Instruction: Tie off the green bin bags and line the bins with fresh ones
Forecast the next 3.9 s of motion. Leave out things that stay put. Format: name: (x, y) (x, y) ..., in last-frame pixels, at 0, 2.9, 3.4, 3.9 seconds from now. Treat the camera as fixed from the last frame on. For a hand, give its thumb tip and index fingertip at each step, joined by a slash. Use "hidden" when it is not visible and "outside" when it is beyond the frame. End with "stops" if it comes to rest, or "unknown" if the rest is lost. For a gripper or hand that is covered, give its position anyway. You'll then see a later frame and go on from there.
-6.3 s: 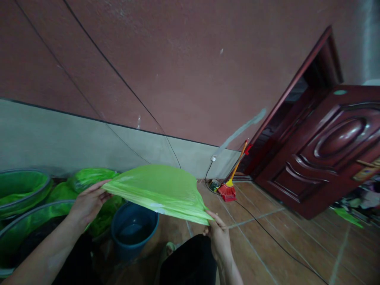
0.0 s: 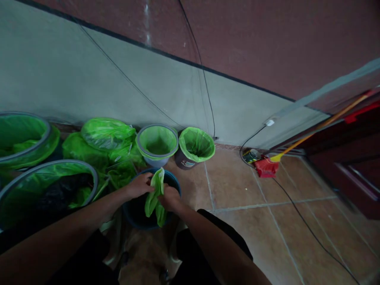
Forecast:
left hand: (157, 188)/(157, 182) (130, 205)/(124, 209) (120, 241)/(120, 241) (143, 172)/(141, 164)
right hand: (158, 196)/(160, 192) (167, 230)/(167, 231) (165, 235)/(165, 236) (177, 185)/(182, 182)

